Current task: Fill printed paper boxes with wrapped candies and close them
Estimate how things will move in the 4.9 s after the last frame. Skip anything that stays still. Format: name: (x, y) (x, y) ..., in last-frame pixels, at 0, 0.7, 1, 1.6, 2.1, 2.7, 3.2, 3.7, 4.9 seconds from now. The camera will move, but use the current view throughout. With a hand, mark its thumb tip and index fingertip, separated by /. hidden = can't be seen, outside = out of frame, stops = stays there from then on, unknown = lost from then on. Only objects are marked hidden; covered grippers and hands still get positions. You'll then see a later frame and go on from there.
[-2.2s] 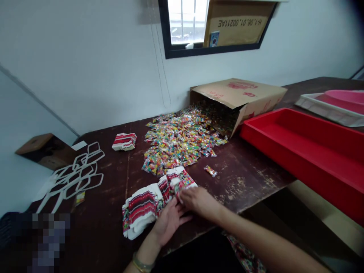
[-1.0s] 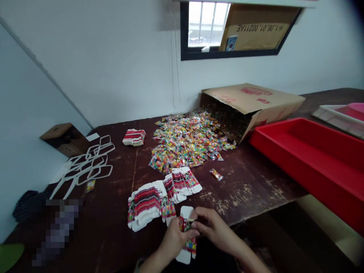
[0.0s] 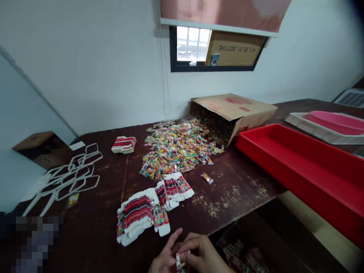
printed paper candy box: (181, 263) (170, 232) (183, 225) (181, 233) (184, 234) (187, 235) hidden hidden hidden
printed paper candy box: hidden hidden hidden hidden hidden (185, 185) (185, 185) (183, 185) (179, 235)
wrapped candy packet: (207, 178) (209, 190) (193, 210) hidden hidden hidden hidden hidden hidden
left hand: (177, 263)/(183, 232) (166, 243)/(167, 230) (189, 237)/(187, 228) (179, 223)/(189, 231) (184, 232)/(190, 224) (191, 234)/(197, 225) (185, 225)/(189, 222) (184, 221)/(188, 219) (187, 237)/(185, 241)
right hand: (179, 256)/(176, 256) (209, 191)/(206, 190) (192, 212)/(196, 212) (192, 222)/(186, 215) (188, 227)/(181, 225) (195, 230)/(188, 222) (188, 193)/(185, 182) (185, 190)/(179, 183) (179, 231)/(181, 224)

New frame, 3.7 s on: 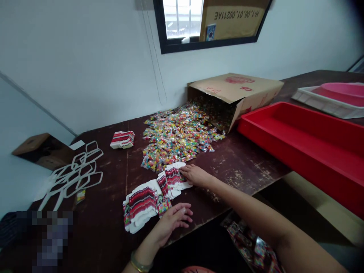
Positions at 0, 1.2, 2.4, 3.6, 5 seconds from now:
printed paper candy box: (183, 175) (179, 226) (189, 262) (184, 261) (183, 224)
left hand: (186, 209)/(190, 207) (190, 224)/(188, 228) (188, 246)/(188, 222) (179, 264)/(188, 232) (192, 232)/(189, 216)
right hand: (186, 179)/(180, 173) (181, 220)/(182, 213) (187, 244)/(186, 251) (191, 182)/(188, 183) (186, 220)/(185, 224)

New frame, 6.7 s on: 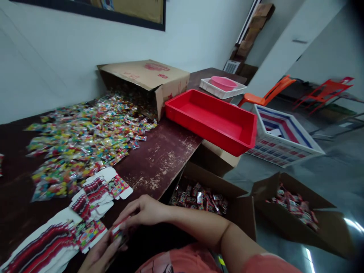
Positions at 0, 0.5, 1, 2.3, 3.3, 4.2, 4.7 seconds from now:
printed paper candy box: (119, 234) (166, 213) hidden hidden hidden hidden hidden
printed paper candy box: (117, 184) (117, 184) (106, 230) (135, 261) outside (125, 225) (126, 233)
wrapped candy packet: hidden hidden hidden hidden hidden (118, 213) (113, 225)
left hand: (121, 237)/(121, 226) (123, 231)/(130, 218) (103, 232)/(113, 221) (126, 254)/(134, 244) outside/(123, 239) (127, 235)/(125, 217) (116, 229)/(124, 219)
right hand: (119, 229)/(113, 224) (150, 213)/(145, 213) (122, 236)/(111, 232) (134, 251)/(133, 244) (121, 188)/(119, 189) (118, 209)/(119, 211) (119, 215)/(118, 218)

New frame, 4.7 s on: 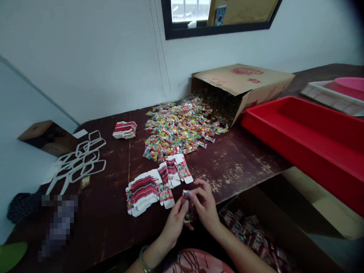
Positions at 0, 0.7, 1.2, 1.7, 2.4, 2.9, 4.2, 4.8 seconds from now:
printed paper candy box: (184, 169) (184, 169) (184, 169) (184, 169) (180, 203) (185, 219) (187, 235) (172, 206)
left hand: (188, 200)/(190, 197) (187, 203)/(190, 202) (190, 207)/(195, 201) (187, 204)/(190, 201) (186, 205)/(187, 198) (192, 212)/(186, 208) (188, 236)/(189, 205) (177, 209)/(177, 200)
right hand: (192, 192)/(189, 193) (188, 206)/(185, 202) (194, 204)/(187, 197) (189, 179)/(182, 166) (183, 200)/(181, 193) (187, 209)/(189, 206) (193, 210)/(189, 211) (204, 197)/(204, 181)

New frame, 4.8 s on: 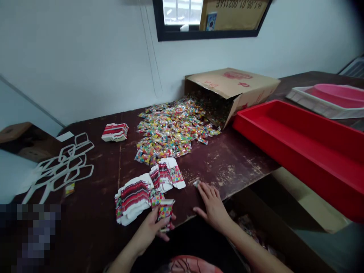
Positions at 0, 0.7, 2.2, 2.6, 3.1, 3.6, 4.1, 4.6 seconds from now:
printed paper candy box: (164, 215) (176, 217) (177, 220) (176, 223) hidden hidden hidden hidden
printed paper candy box: (176, 174) (176, 174) (176, 174) (176, 174) (176, 174) (176, 181) (169, 214) (171, 208)
wrapped candy packet: (197, 184) (179, 205) hidden hidden hidden hidden hidden hidden
left hand: (170, 218)/(170, 207) (182, 227)/(181, 211) (176, 211)/(184, 206) (176, 210)/(184, 208) (176, 207)/(181, 205) (168, 197)/(180, 200) (178, 212)/(179, 204) (180, 212)/(180, 201)
right hand: (198, 203)/(198, 186) (183, 206)/(184, 206) (180, 213)/(176, 209) (181, 213)/(174, 206) (188, 200)/(183, 185) (185, 199)/(182, 198) (171, 207)/(170, 200) (171, 203)/(175, 200)

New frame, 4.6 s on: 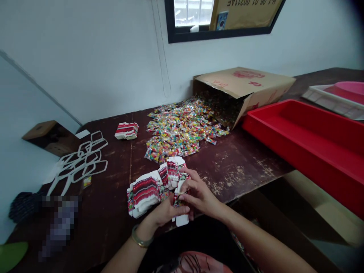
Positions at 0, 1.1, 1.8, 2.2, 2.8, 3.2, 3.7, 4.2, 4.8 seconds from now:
printed paper candy box: (181, 202) (188, 241) (187, 242) (186, 241) (191, 240) (192, 238) hidden hidden (185, 215)
wrapped candy packet: hidden hidden hidden hidden hidden (211, 140) (213, 136) (207, 193) (187, 200)
left hand: (190, 206)/(189, 196) (185, 222)/(196, 226) (183, 226)/(193, 227) (182, 225)/(191, 223) (192, 235)/(195, 229) (195, 239)/(197, 230) unknown
right hand: (181, 197)/(185, 195) (189, 228)/(190, 223) (183, 224)/(184, 230) (181, 223)/(181, 224) (192, 224)/(188, 227) (198, 229)/(189, 235) (215, 141)/(212, 137) (208, 214)/(202, 201) (190, 195)/(189, 195)

